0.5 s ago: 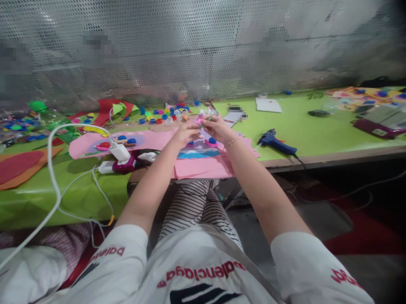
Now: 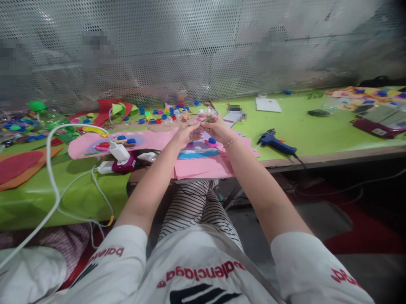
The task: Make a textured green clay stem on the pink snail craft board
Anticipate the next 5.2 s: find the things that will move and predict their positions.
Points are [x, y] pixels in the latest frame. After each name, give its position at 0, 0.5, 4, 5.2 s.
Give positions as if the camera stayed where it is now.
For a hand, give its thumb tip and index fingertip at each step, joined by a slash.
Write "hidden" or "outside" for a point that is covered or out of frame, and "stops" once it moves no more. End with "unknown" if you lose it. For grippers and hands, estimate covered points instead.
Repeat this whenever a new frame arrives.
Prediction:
green clay stem: [204, 122] [206, 120] [202, 124] [184, 133]
left hand: [200, 122]/[202, 124] [202, 123]/[204, 126] [204, 127]/[204, 127] [170, 156]/[173, 155]
right hand: [199, 124]/[203, 116] [200, 122]/[204, 114] [200, 121]/[202, 121] [178, 123]/[179, 121]

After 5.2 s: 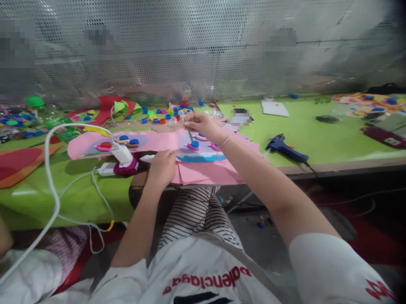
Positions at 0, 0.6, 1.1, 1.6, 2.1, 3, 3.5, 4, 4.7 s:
green clay stem: [190, 135] [170, 145] [173, 145] [209, 134] [233, 142] [230, 145] [231, 143] [232, 141] [227, 140]
left hand: [175, 159]/[178, 158] [177, 161]/[177, 162] [178, 162]/[178, 162] [177, 162]/[176, 156] [228, 169]/[229, 159] [257, 169]/[240, 157] [257, 166]/[240, 152] [255, 162]/[241, 150] [252, 163]/[238, 153]
right hand: [184, 125]/[186, 123] [166, 133]/[169, 131] [170, 133]/[173, 131] [205, 124]/[209, 120] [231, 132]/[234, 130] [225, 136]/[227, 135] [229, 135]/[230, 134] [228, 132]/[230, 131] [230, 137]/[226, 135]

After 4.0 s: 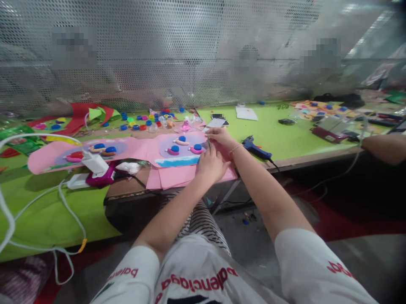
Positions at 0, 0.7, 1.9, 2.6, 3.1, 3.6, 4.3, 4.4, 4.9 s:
right hand: [205, 137]/[208, 136] [208, 140]/[204, 139] [208, 141]/[201, 141] [208, 141]/[200, 140] [207, 139]/[200, 138] stops

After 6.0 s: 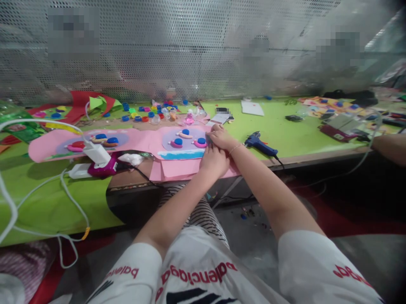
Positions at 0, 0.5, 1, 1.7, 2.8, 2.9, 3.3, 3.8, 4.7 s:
left hand: [227, 157]/[219, 150] [227, 158]/[221, 150] [226, 158]/[223, 148] [227, 161]/[224, 152] [230, 176]/[223, 158] stops

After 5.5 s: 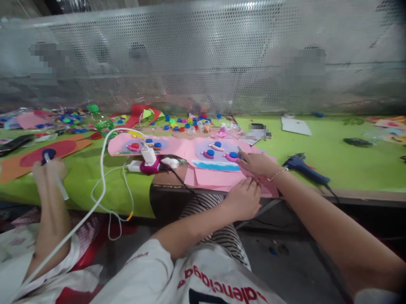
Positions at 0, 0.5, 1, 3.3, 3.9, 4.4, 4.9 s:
pink snail craft board with green grass: [146, 146] [146, 146] [147, 143] [145, 147] [145, 147] [145, 146] [161, 144]
left hand: [263, 204]/[259, 183] [122, 161]/[123, 148] [123, 140]/[121, 136] [112, 170]/[100, 162] [108, 148]/[102, 145] [126, 142]/[122, 137] [149, 153]/[154, 154]

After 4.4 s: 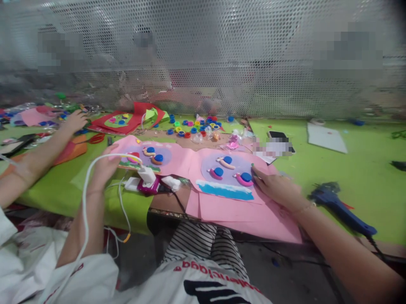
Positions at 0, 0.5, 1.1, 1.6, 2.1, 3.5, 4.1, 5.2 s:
pink snail craft board with green grass: [146, 155] [163, 155] [163, 155] [160, 155] [154, 156] [152, 152] [154, 142] [146, 158]
left hand: [124, 154]/[120, 148] [148, 170]/[155, 169] [148, 170]/[156, 167] [139, 168]/[147, 167] [120, 164]/[128, 153] [138, 154]/[138, 151] [137, 130]/[136, 131] unknown

